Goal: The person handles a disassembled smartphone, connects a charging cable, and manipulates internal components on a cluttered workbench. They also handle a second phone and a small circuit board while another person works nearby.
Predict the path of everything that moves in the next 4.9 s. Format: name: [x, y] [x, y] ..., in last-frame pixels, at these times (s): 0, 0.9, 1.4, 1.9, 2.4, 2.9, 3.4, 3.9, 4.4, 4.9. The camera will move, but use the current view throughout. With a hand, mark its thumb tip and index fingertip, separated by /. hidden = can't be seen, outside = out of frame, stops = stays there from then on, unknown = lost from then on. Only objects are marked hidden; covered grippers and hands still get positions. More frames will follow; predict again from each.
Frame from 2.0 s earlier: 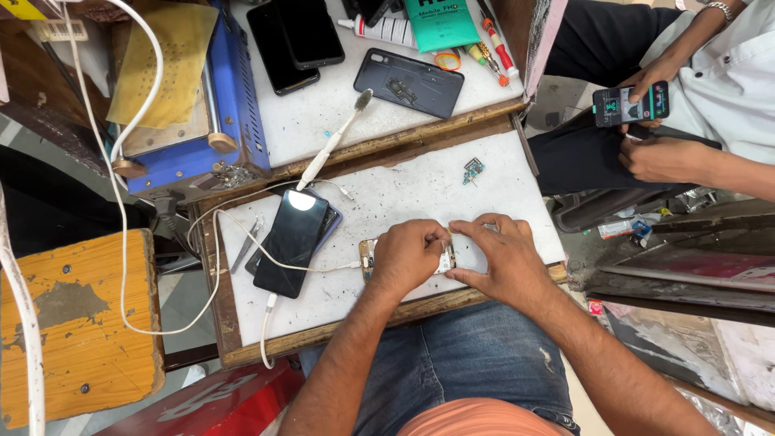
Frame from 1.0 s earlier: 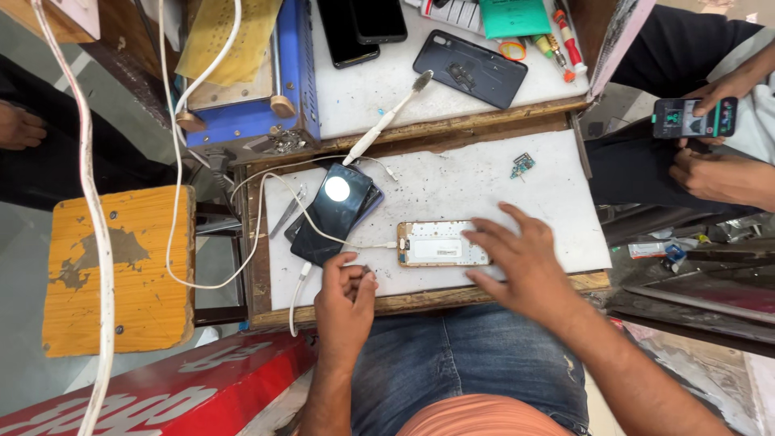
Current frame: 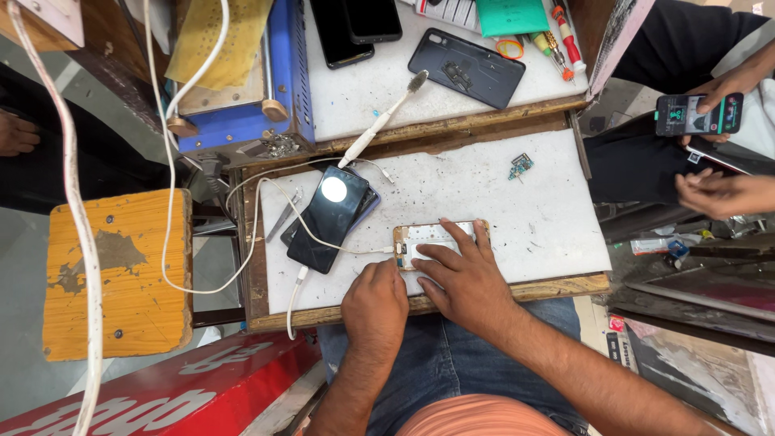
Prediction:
left hand: [396, 271]/[392, 263] [391, 260]/[387, 252] [391, 265]/[387, 256] [394, 268]/[388, 259] [391, 264]/[389, 258] [395, 265]/[389, 259] [382, 257]/[381, 253] [391, 237]/[389, 225] [400, 232]/[396, 226] [402, 232]/[399, 226]
right hand: [422, 284]/[417, 263] [417, 273]/[427, 233] [417, 276]/[427, 236] [418, 279]/[429, 240] [421, 279]/[435, 249] [419, 279]/[435, 250] [419, 279]/[433, 247] [419, 280]/[431, 243] [417, 280]/[432, 247] [418, 282]/[433, 251]

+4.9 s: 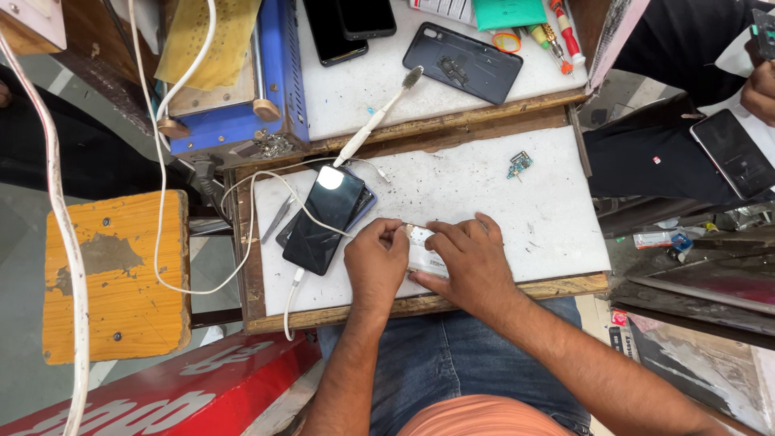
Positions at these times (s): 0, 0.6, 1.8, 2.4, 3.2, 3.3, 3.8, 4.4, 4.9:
tiny dark phone component: hidden hidden [398, 274] [478, 313] [469, 244] [469, 245] [474, 249] stops
left hand: [400, 230]/[397, 224] [403, 226]/[403, 217] [383, 266]/[387, 266] [471, 320]/[471, 307] [467, 247]/[465, 243] [469, 250]/[467, 246] [471, 253]/[468, 249] [471, 254]/[469, 253] [468, 259]/[469, 255]
right hand: [417, 281]/[432, 249] [415, 277]/[432, 246] [479, 260]/[477, 214] [479, 315]/[472, 318] [477, 270]/[479, 236] stops

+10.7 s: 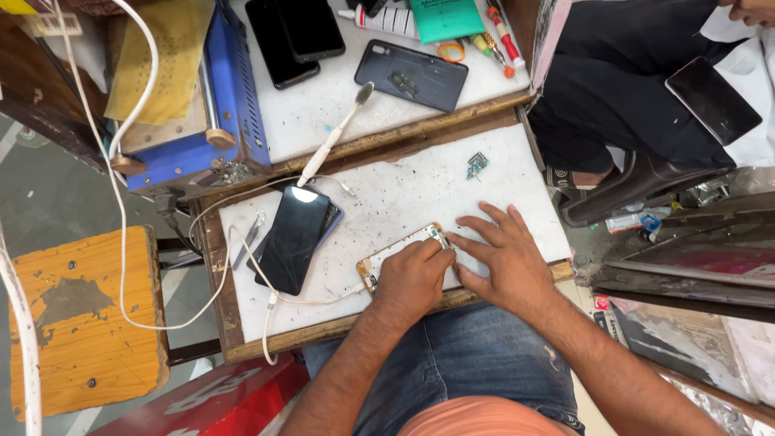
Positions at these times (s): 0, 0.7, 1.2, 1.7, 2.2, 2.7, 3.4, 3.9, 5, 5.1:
left hand: [445, 269]/[452, 259] [442, 271]/[451, 260] [445, 253]/[443, 246] [442, 257]/[446, 244] [443, 258]/[447, 245] [444, 260]/[449, 250] [446, 264]/[450, 254] [443, 265]/[450, 257] [376, 304]/[375, 296] [376, 303]/[375, 297]
right hand: [458, 269]/[452, 238] [458, 268]/[452, 237] [455, 267]/[451, 237] [456, 268]/[451, 237] [457, 270]/[451, 238] [458, 270]/[451, 237] [458, 269]/[453, 238] [458, 269]/[452, 237] [455, 270]/[436, 216] [450, 273]/[429, 217]

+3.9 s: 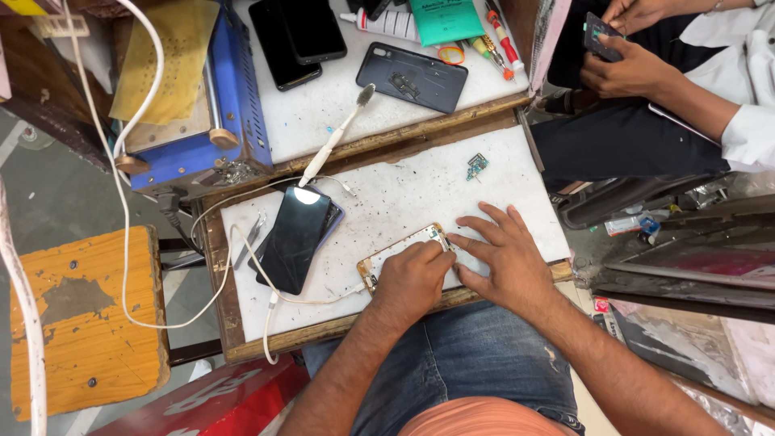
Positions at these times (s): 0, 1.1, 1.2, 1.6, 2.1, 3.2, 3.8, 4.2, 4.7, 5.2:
disassembled gold-edged smartphone: [407, 260] [411, 260] [410, 259] [400, 267] [398, 273] stops
left hand: [443, 265]/[450, 257] [376, 305]/[376, 297] [377, 304]/[376, 297] [431, 253]/[429, 248] [432, 254]/[433, 247] [430, 253]/[431, 247] stops
right hand: [458, 269]/[452, 238] [455, 270]/[437, 217] [450, 274]/[430, 218] [445, 298]/[440, 271] [445, 298]/[442, 283] [445, 296]/[444, 284] stops

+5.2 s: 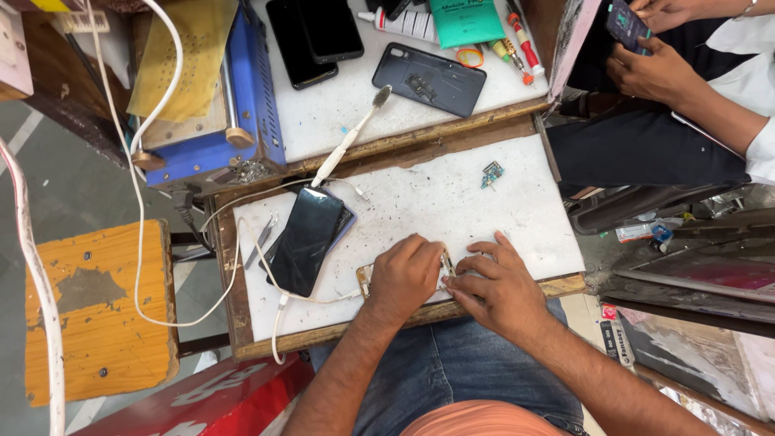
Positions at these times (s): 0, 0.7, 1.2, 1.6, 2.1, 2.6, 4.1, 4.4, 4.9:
tiny dark phone component: hidden hidden hidden hidden hidden hidden [459, 255] [456, 257] [495, 235]
left hand: [436, 252]/[435, 247] [442, 256]/[443, 248] [440, 265]/[444, 254] [440, 264]/[444, 253] [440, 263]/[445, 253] [374, 272]/[370, 268] [354, 278]/[351, 278] [359, 280]/[357, 267] [434, 263]/[432, 250]
right hand: [453, 294]/[451, 282] [456, 295]/[450, 283] [455, 297]/[456, 285] [456, 294]/[455, 282] [456, 293]/[455, 282] [456, 287]/[459, 250] [471, 259]/[471, 250] [465, 263]/[461, 254] [506, 236]/[505, 227]

